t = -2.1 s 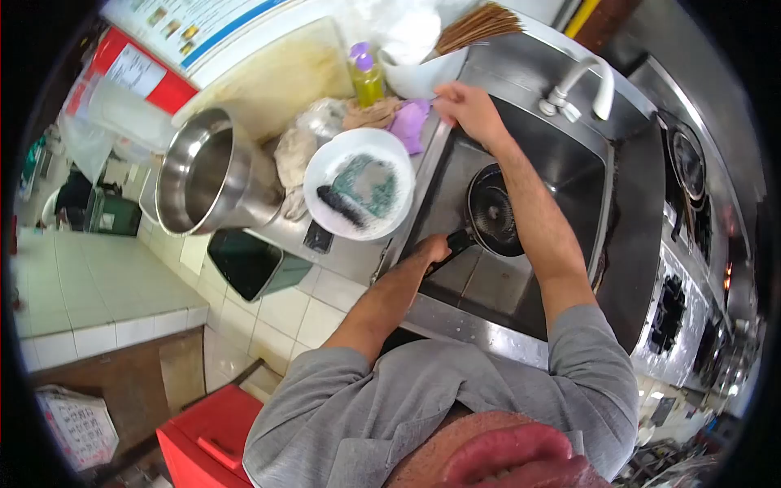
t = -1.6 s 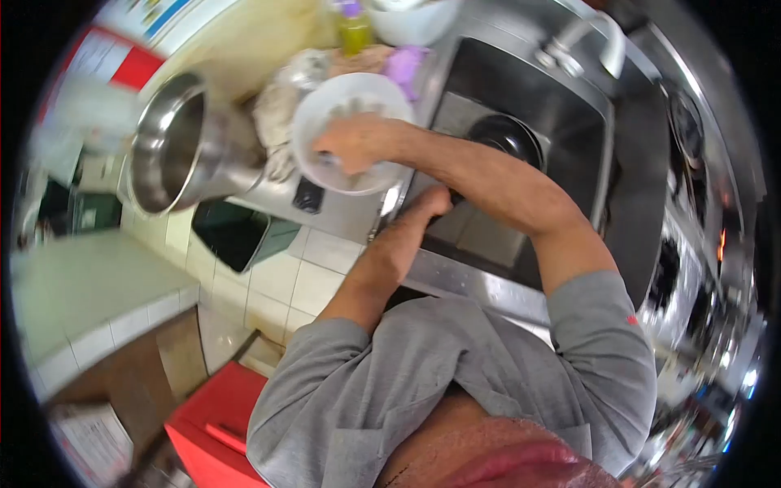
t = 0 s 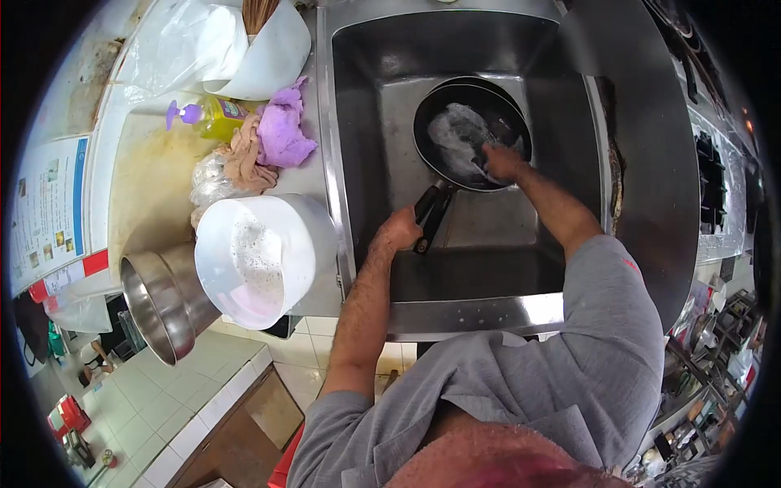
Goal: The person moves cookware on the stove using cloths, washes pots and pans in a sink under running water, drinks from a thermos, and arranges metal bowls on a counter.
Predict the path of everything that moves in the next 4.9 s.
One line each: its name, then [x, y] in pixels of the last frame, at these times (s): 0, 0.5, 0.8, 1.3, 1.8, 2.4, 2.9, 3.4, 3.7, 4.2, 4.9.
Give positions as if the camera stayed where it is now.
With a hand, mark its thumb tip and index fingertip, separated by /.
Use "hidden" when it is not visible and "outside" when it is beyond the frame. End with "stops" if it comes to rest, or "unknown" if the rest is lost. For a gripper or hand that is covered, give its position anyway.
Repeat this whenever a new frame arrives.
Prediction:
black frying pan: [471, 137] [470, 135] [480, 142] [477, 136] [475, 129] [471, 132] [452, 153] [472, 127] [477, 133] [480, 136] [488, 141]
green scouring pad: [498, 156] [505, 135] [455, 154] [458, 105] [454, 116] [454, 116] [454, 113] [453, 111] [473, 158] [518, 144] [490, 165]
thin wooden stick: hidden hidden hidden hidden hidden [480, 192] [237, 37] hidden hidden hidden hidden
left hand: [417, 229]/[412, 216] [416, 223]/[411, 212] [408, 224]/[406, 215] [411, 225]/[413, 215] [418, 207]/[408, 195] [417, 207]/[409, 194] [419, 209]/[410, 198] [411, 205]/[410, 200] [422, 213]/[420, 201] stops
right hand: [489, 164]/[484, 151] [497, 134]/[488, 120] [445, 159]/[450, 145] [448, 104]/[462, 94] [449, 210]/[441, 203] [480, 203]/[479, 194] [217, 24]/[227, 10] [446, 124]/[456, 97] [467, 171]/[458, 146] [509, 155]/[508, 139] [471, 169]/[486, 154]

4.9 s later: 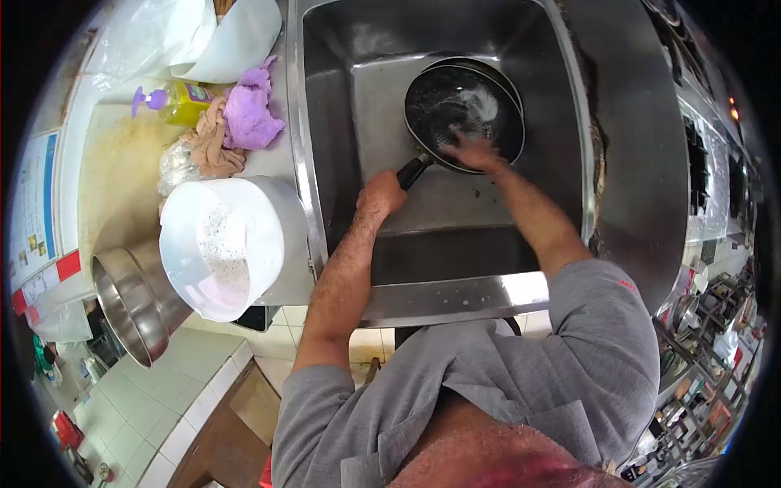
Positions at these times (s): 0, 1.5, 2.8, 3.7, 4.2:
black frying pan: [464, 118] [433, 98] [460, 88] [477, 94] [500, 94]
green scouring pad: [466, 144] [491, 150] [219, 238] stops
left hand: [398, 193]/[393, 182] [427, 205]/[420, 205] [437, 215]/[426, 199] [451, 196]/[443, 191] [458, 204]/[453, 191]
right hand: [446, 147]/[461, 133] [491, 124]/[490, 119] outside [430, 40]/[421, 35] [512, 154]/[533, 156]

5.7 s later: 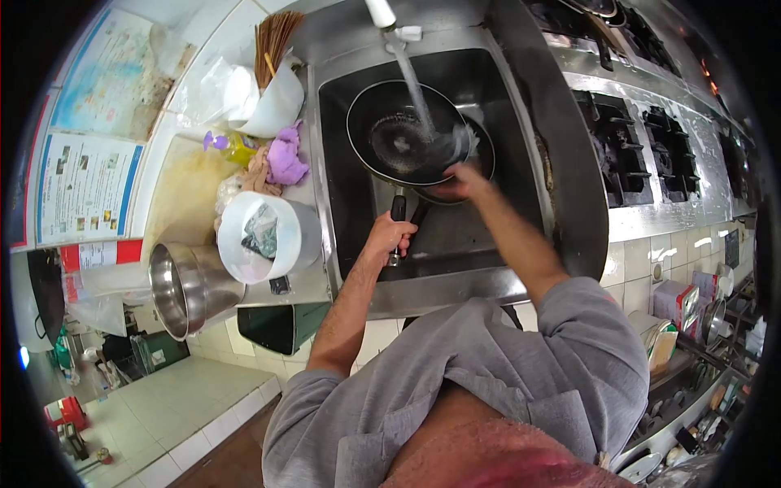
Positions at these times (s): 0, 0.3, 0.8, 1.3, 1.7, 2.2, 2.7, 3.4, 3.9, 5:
black frying pan: [406, 133] [438, 160] [436, 132] [429, 121] [430, 131] [380, 169] [372, 174] [590, 314] [663, 363] [587, 329]
stainless steel pot: [192, 288] [192, 288] [192, 288] [192, 288] [192, 288] [192, 288] [192, 288] [192, 288] [192, 288] [146, 361]
left hand: [416, 229]/[406, 227] [438, 247]/[430, 243] [421, 216]/[416, 210] [429, 207]/[422, 204] [417, 228]/[414, 217] [367, 284]/[354, 268] [368, 295]/[351, 280] [502, 386]/[492, 373] [425, 387]/[406, 396] [212, 406]/[208, 421]
right hand: [444, 171]/[438, 168] [437, 153]/[426, 142] [439, 93]/[417, 105] [397, 126]/[401, 128] [407, 54]/[403, 54] [404, 28]/[410, 33] [450, 126]/[457, 115] [491, 413]/[483, 375] [627, 383]/[625, 388] [590, 335]/[592, 339]

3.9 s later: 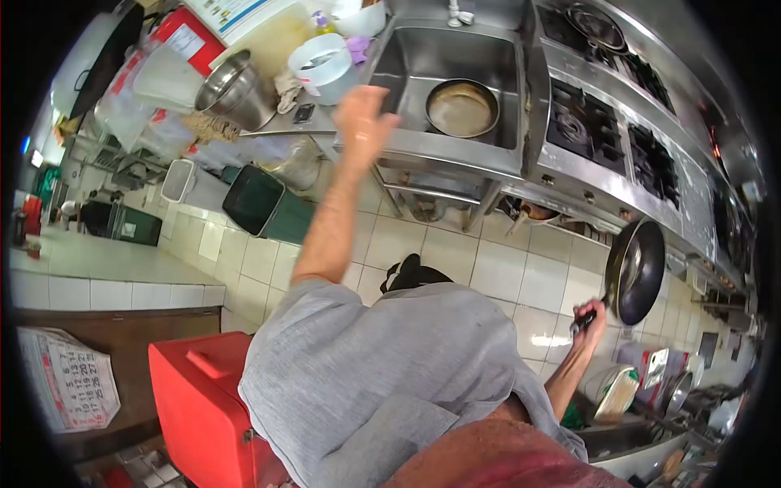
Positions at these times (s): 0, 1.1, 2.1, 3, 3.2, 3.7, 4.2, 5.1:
black frying pan: [636, 272] [552, 272] [565, 280] [554, 218] hidden hidden hidden hidden
green scouring pad: [317, 61] [317, 61] [317, 61] [317, 61] [317, 61] [317, 61] [317, 61] [302, 39]
stainless steel pot: [238, 93] [210, 51] [469, 93] hidden hidden [452, 80] stops
left hand: [397, 120]/[386, 94] [228, 86]/[221, 81] [457, 103]/[459, 92] [480, 154]/[472, 140] [461, 158]/[455, 149] [492, 146]/[483, 125] [380, 83]/[370, 67] [397, 108]/[396, 102]
right hand: [596, 299]/[594, 306] [554, 280]/[556, 283] [531, 299]/[531, 301] [543, 241]/[547, 241] [538, 213]/[541, 211] [507, 249]/[510, 245] [475, 160]/[469, 157] [308, 51]/[304, 47]

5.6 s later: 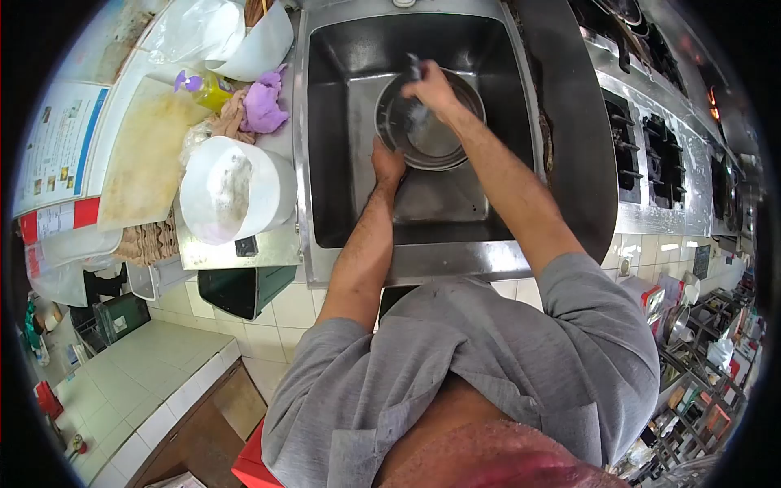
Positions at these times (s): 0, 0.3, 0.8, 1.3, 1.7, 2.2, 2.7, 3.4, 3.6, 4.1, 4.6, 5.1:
green scouring pad: [416, 76] [441, 139] [450, 142] [444, 162] [473, 105] [418, 103] [436, 107] [441, 100] [459, 132] [455, 161] [462, 167] [470, 173]
stainless steel pot: [430, 117] [456, 131] [449, 137] [432, 138] [460, 131] [448, 146] [455, 154] [441, 149] [440, 134] [421, 99] [425, 101] [422, 123]
left hand: [402, 149]/[380, 134] [411, 145]/[401, 123] [402, 141]/[401, 118] [390, 127]/[383, 113] [407, 128]/[400, 110] [394, 126]/[389, 114] [407, 126]/[402, 105] [393, 123]/[388, 105] [386, 116]/[382, 100] [442, 158]/[452, 153] [454, 187]/[456, 189] [373, 137]/[363, 128]
right hand: [403, 91]/[415, 69] [447, 136]/[463, 139] [441, 155]/[439, 143] [439, 172]/[439, 167] [459, 91]/[462, 91] [423, 128]/[414, 122] [421, 107]/[422, 96] [421, 120]/[416, 114] [454, 151]/[452, 143] [462, 141]/[467, 129] [472, 127]/[462, 115] [464, 151]/[474, 131]

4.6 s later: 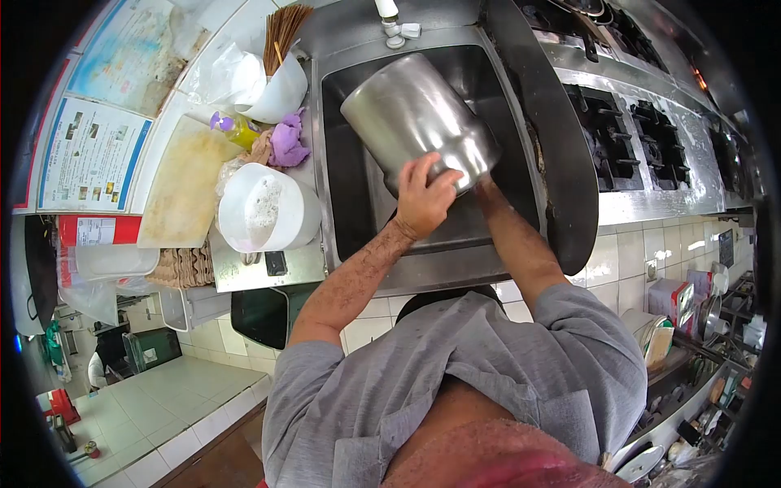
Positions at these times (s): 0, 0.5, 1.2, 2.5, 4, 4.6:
green scouring pad: [468, 185] [475, 189] [426, 120] [283, 134] [262, 203] [262, 203]
stainless steel pot: [419, 124] [423, 146] [427, 151] [413, 143] [432, 117] [422, 118]
left hand: [447, 188]/[449, 188] [382, 163]/[373, 156] [393, 138]/[388, 154] [391, 134]/[391, 143] [413, 79]/[409, 86] [382, 96]/[385, 103]
right hand: [467, 143]/[458, 135] [462, 166]/[470, 148] [413, 120]/[413, 106] [264, 124]/[282, 90] [400, 33]/[410, 25] [419, 85]/[424, 92]

